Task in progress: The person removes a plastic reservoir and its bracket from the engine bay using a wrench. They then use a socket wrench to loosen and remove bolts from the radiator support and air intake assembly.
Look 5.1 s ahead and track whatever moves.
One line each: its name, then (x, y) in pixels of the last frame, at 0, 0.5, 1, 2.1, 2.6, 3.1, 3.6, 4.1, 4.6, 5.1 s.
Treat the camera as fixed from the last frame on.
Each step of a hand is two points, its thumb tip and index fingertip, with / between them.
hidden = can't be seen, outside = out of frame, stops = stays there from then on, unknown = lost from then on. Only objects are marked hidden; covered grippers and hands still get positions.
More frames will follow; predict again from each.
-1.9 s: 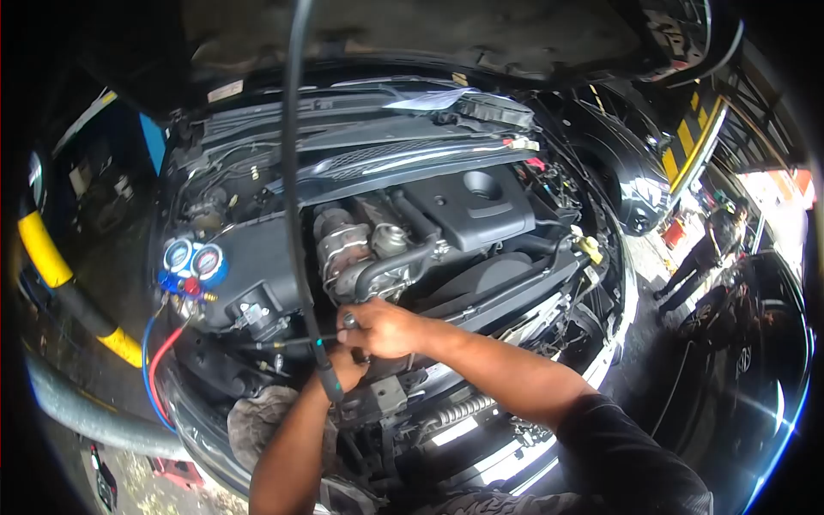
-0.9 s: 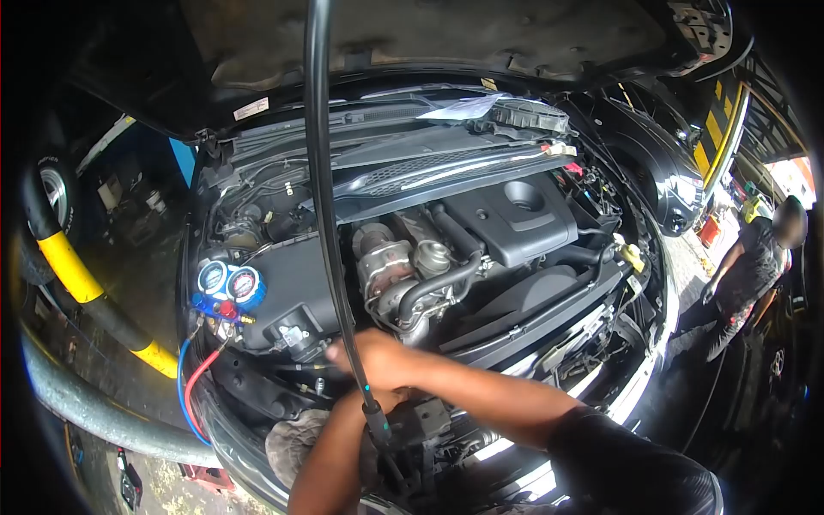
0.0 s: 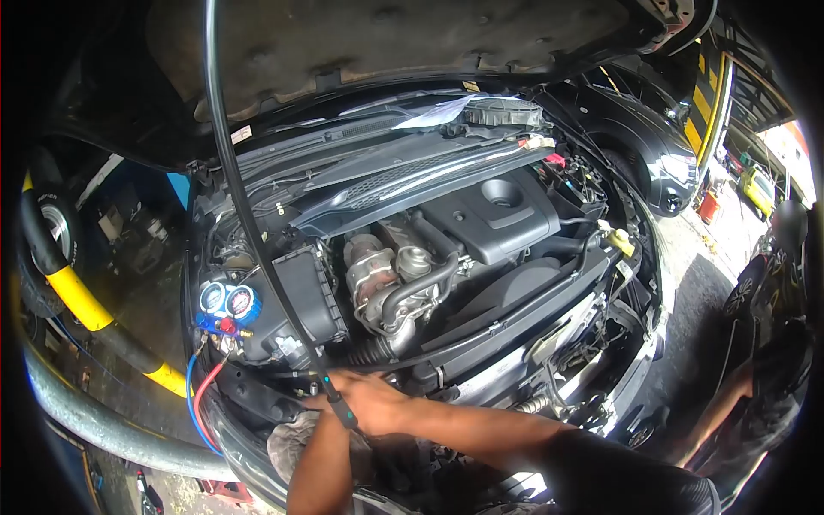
metal socket wrench: hidden (396, 370) hidden hidden (394, 372) hidden hidden hidden (361, 365) (379, 373)
left hand: (403, 393)/(404, 368) (400, 393)/(394, 377) (407, 395)/(407, 379) (406, 382)/(407, 360) (403, 395)/(396, 381) (402, 390)/(404, 379) (402, 386)/(402, 369) (398, 389)/(392, 369) (404, 379)/(399, 352) (402, 390)/(401, 373)
right hand: (337, 390)/(322, 374) (391, 324)/(388, 312) (345, 385)/(336, 377) (346, 395)/(339, 378) (401, 337)/(400, 317) (364, 365)/(351, 346) (358, 380)/(335, 355) (366, 364)/(352, 337) (353, 388)/(336, 360) (375, 347)/(371, 316)

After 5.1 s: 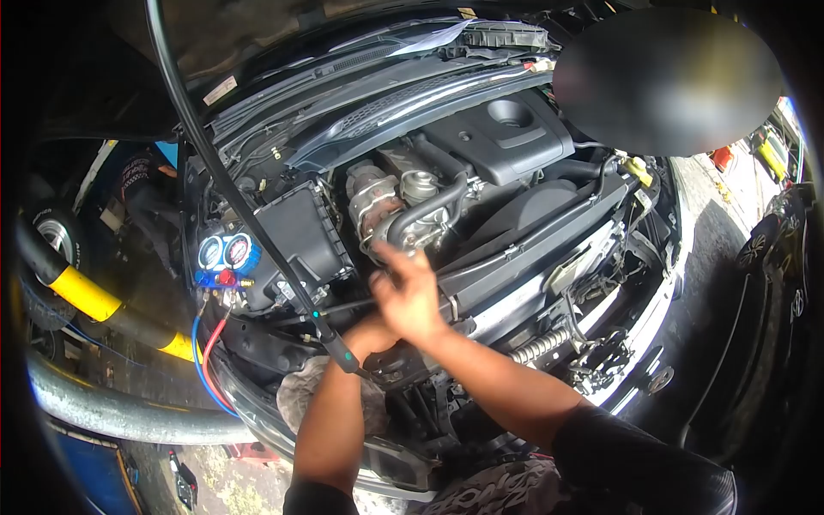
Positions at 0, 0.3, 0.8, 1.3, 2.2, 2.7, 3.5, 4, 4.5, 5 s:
metal socket wrench: (385, 308) (397, 312) (344, 328) (390, 315) (353, 312) (352, 309) (352, 304) (361, 300) (370, 297) (379, 293)
right hand: (380, 278)/(373, 244) (392, 262)/(397, 230) (350, 344)/(321, 318) (386, 273)/(385, 239) (349, 347)/(321, 319) (369, 274)/(367, 247) (360, 338)/(330, 314) (363, 292)/(356, 260) (385, 293)/(376, 233) (384, 304)/(381, 284)

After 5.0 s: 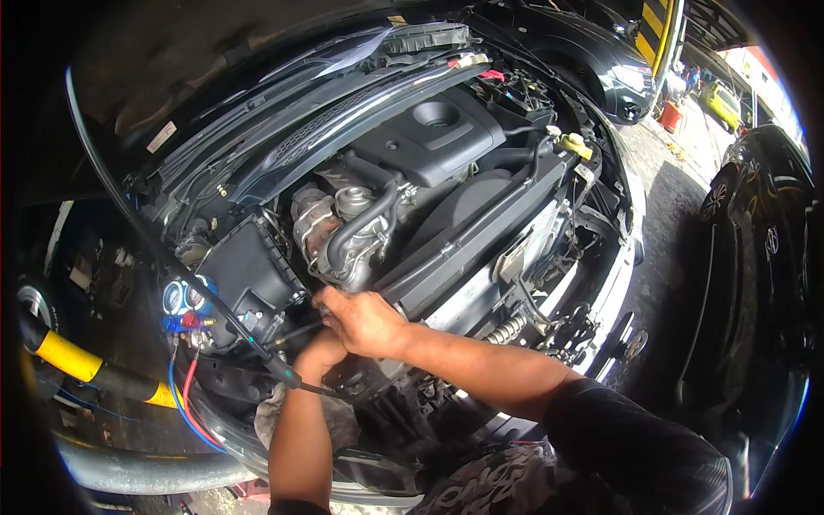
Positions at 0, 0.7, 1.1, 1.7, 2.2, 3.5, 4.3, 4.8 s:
metal socket wrench: (323, 312) (380, 303) (587, 328) (631, 469) (622, 492) stops
left hand: (366, 330)/(358, 310) (367, 337)/(371, 333) (367, 330)/(372, 330) (369, 325)/(368, 325) (368, 325)/(361, 326) stops
right hand: (330, 321)/(324, 302) (376, 294)/(389, 274) (574, 328)/(594, 303) (625, 437)/(629, 418) (619, 471)/(617, 465) stops

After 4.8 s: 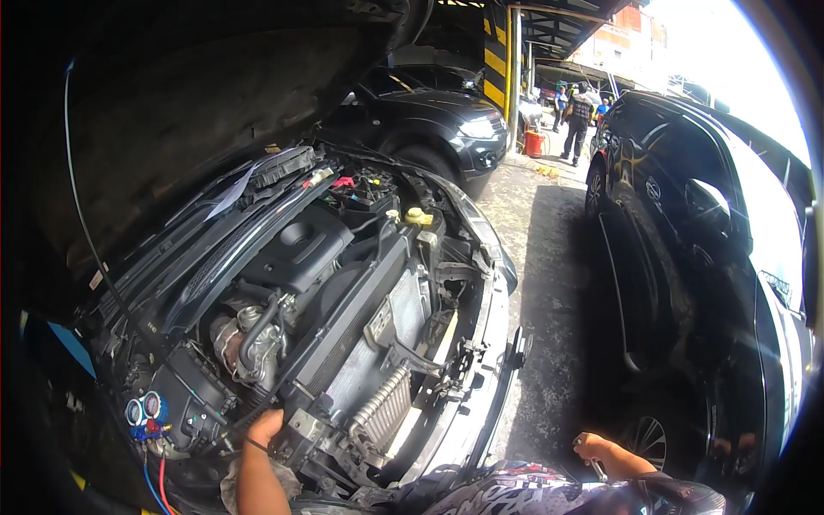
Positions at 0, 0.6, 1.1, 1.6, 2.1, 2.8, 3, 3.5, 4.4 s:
metal socket wrench: (595, 465) (597, 469) (597, 469) (595, 469) (605, 468) (617, 404) (617, 365) (570, 219) (443, 152)
left hand: (287, 407)/(286, 415) (288, 406)/(281, 414) (287, 408)/(283, 412) (280, 404)/(281, 411) (271, 412)/(270, 422) (215, 494)/(214, 489) (283, 504)/(266, 487) (353, 408)/(350, 406) (395, 212)/(387, 207)
right hand: (576, 450)/(573, 445) (578, 454)/(576, 450) (577, 453)/(575, 451) (575, 453)/(573, 449) (585, 453)/(583, 451) (594, 391)/(592, 390) (594, 352)/(586, 346) (562, 221)/(558, 210) (452, 149)/(450, 148)

